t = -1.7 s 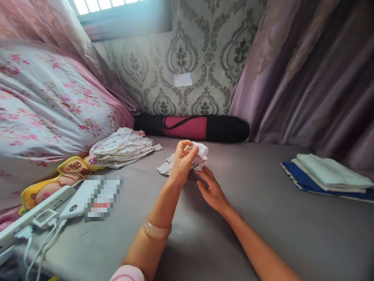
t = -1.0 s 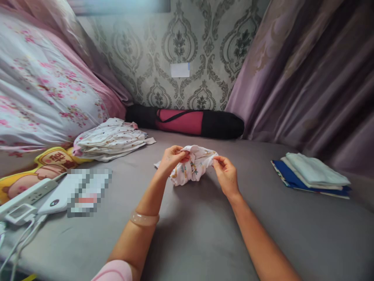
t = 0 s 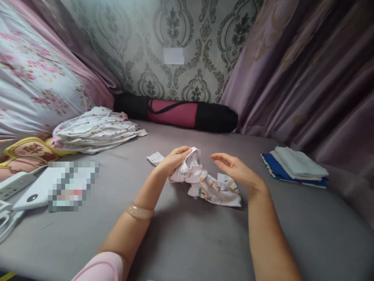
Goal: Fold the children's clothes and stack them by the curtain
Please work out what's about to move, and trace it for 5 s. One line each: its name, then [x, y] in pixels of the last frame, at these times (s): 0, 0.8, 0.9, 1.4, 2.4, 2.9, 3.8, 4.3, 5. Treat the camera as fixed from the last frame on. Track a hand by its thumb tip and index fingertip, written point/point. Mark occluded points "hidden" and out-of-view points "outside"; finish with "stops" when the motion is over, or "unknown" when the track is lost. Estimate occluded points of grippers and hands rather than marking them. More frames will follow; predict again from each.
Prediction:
white lion-print child's shirt: [203, 183] [207, 175] [208, 176] [209, 173] [199, 151] [206, 145] [216, 133] [220, 143] [209, 129]
left hand: [195, 150]/[194, 153] [193, 152]/[194, 160] [196, 160]/[194, 160] [195, 164]/[192, 163] [186, 118]/[185, 119] [189, 102]/[184, 105] [198, 87]/[197, 93] [200, 91]/[195, 95] [191, 89]/[189, 91]
right hand: [214, 164]/[210, 159] [222, 153]/[220, 152] [222, 153]/[221, 152] [221, 154]/[221, 153] [234, 131]/[230, 128] [247, 111]/[242, 109] [247, 108]/[241, 110] [246, 111]/[242, 115] [244, 99]/[242, 102]

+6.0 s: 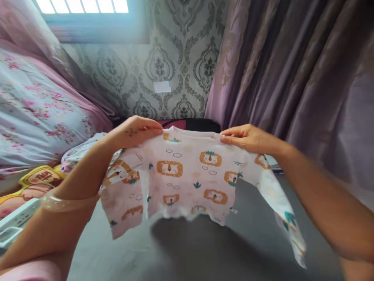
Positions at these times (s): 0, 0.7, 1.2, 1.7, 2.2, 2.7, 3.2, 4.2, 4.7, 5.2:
white lion-print child's shirt: [190, 173] [190, 194] [192, 187] [192, 186] [195, 185] [194, 186] [194, 188] [196, 186] [195, 186] [192, 180]
left hand: [165, 137]/[165, 139] [175, 161]/[174, 163] [177, 156]/[176, 158] [191, 161]/[194, 160] [206, 164]/[209, 162] [211, 168]/[211, 161] [213, 171]/[212, 163] [216, 172]/[212, 163] [211, 171]/[210, 163] [151, 174]/[146, 179]
right hand: [222, 142]/[215, 141] [204, 163]/[203, 162] [204, 159]/[203, 159] [211, 151]/[210, 160] [224, 178]/[226, 183] [253, 163]/[251, 163] [258, 174]/[260, 175] [228, 170]/[231, 167] [253, 179]/[253, 173] [224, 163]/[222, 159]

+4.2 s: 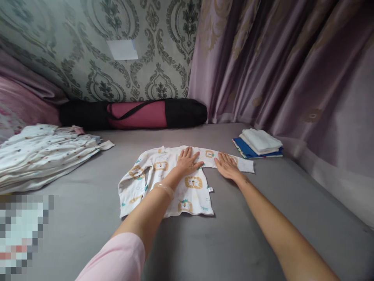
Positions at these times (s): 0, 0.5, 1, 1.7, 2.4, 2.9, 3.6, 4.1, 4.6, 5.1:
white lion-print child's shirt: [182, 180] [180, 180] [176, 177] [174, 178] [176, 176] stops
left hand: [203, 163]/[199, 152] [198, 163]/[196, 153] [120, 178]/[115, 184] [99, 173]/[105, 170] [94, 173]/[85, 176] [81, 158]/[81, 160] [107, 157]/[107, 154] [110, 163]/[109, 157] [120, 169]/[121, 169] [122, 168]/[124, 170]
right hand: [216, 159]/[219, 154] [242, 166]/[242, 159] [212, 152]/[210, 148] [156, 156]/[158, 150] [148, 151]/[147, 153] [142, 157]/[144, 152] [134, 164]/[144, 151] [134, 166]/[144, 150] [132, 161]/[143, 153] [128, 152]/[129, 153]

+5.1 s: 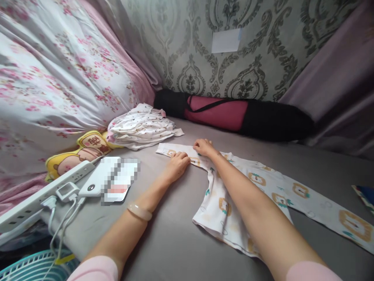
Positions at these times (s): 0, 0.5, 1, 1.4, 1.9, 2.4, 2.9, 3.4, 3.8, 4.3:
white lion-print child's shirt: [241, 195] [240, 194] [240, 193] [243, 197] [239, 195] [247, 204] [246, 204] [246, 206] stops
left hand: [190, 162]/[190, 163] [182, 157]/[180, 160] [180, 158]/[177, 156] [176, 156]/[176, 150] [176, 157]/[173, 151] [202, 228]/[195, 203] [197, 226]/[205, 218] [188, 219]/[193, 222] [203, 204]/[208, 208] [235, 195]/[235, 182]
right hand: [194, 147]/[194, 148] [189, 143]/[190, 146] [181, 141]/[182, 142] [197, 155]/[196, 148] [272, 194]/[263, 185] outside/[303, 276] outside/[292, 279] outside [307, 264]/[292, 261] [249, 199]/[247, 182]

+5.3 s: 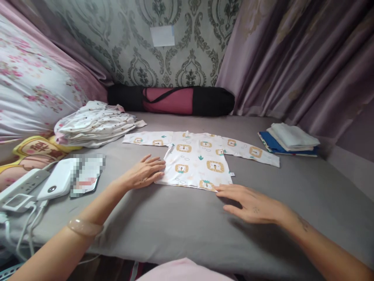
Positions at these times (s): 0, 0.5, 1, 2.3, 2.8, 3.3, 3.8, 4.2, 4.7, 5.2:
left hand: [163, 175]/[167, 169] [187, 156]/[187, 149] [176, 178]/[177, 162] [223, 147]/[224, 141] [225, 152]/[224, 138] unknown
right hand: [225, 206]/[214, 194] [190, 153]/[191, 144] [192, 197]/[184, 181] [274, 151]/[276, 151] [258, 114]/[260, 112] [218, 118]/[219, 117] [203, 128]/[201, 131] [196, 140]/[193, 134] [194, 142]/[200, 135] [218, 143]/[221, 137]

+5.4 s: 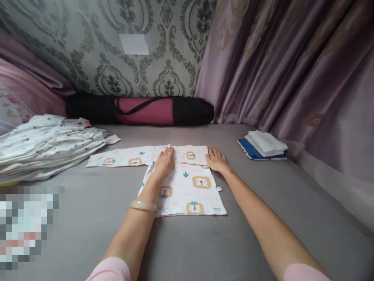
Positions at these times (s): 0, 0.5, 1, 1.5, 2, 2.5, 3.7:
left hand: [170, 158]/[173, 149] [171, 157]/[170, 150] [171, 157]/[170, 150] [173, 157]/[172, 151] [108, 156]/[99, 155] [102, 154]/[94, 155] [166, 126]/[165, 131]
right hand: [207, 154]/[210, 149] [176, 156]/[178, 148] [193, 155]/[198, 147] [203, 153]/[209, 149] [161, 157]/[162, 148] [147, 156]/[151, 148] [189, 141]/[181, 143]

